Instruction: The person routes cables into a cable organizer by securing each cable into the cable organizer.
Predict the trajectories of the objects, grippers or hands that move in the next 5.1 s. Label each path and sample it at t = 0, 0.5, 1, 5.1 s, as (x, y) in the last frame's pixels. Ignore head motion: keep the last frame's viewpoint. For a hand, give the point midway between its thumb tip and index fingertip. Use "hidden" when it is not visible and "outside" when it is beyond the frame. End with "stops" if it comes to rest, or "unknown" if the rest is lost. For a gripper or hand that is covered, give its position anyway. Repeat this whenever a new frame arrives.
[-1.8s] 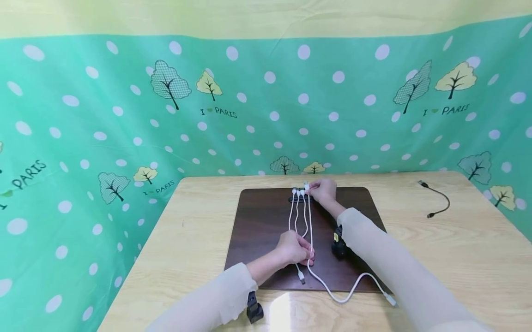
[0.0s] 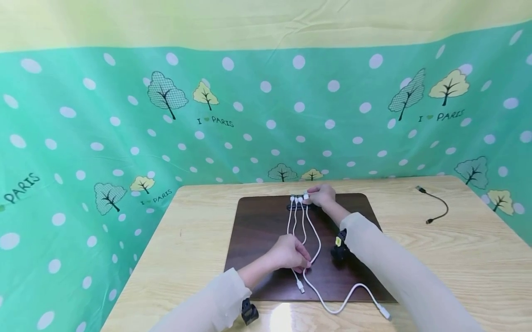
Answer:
left hand: (308, 268) (311, 256) (315, 243) (337, 228)
right hand: (304, 196) (317, 191) (346, 184) unknown

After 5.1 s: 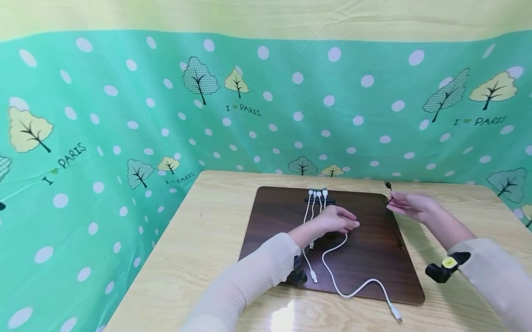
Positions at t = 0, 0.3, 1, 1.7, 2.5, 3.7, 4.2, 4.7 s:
short black USB cable: hidden (383, 217) (368, 214) (360, 214) (348, 217) (336, 218) stops
left hand: (357, 224) (363, 224) (370, 223) (364, 225) (351, 228) (340, 231) (338, 230) (336, 234)

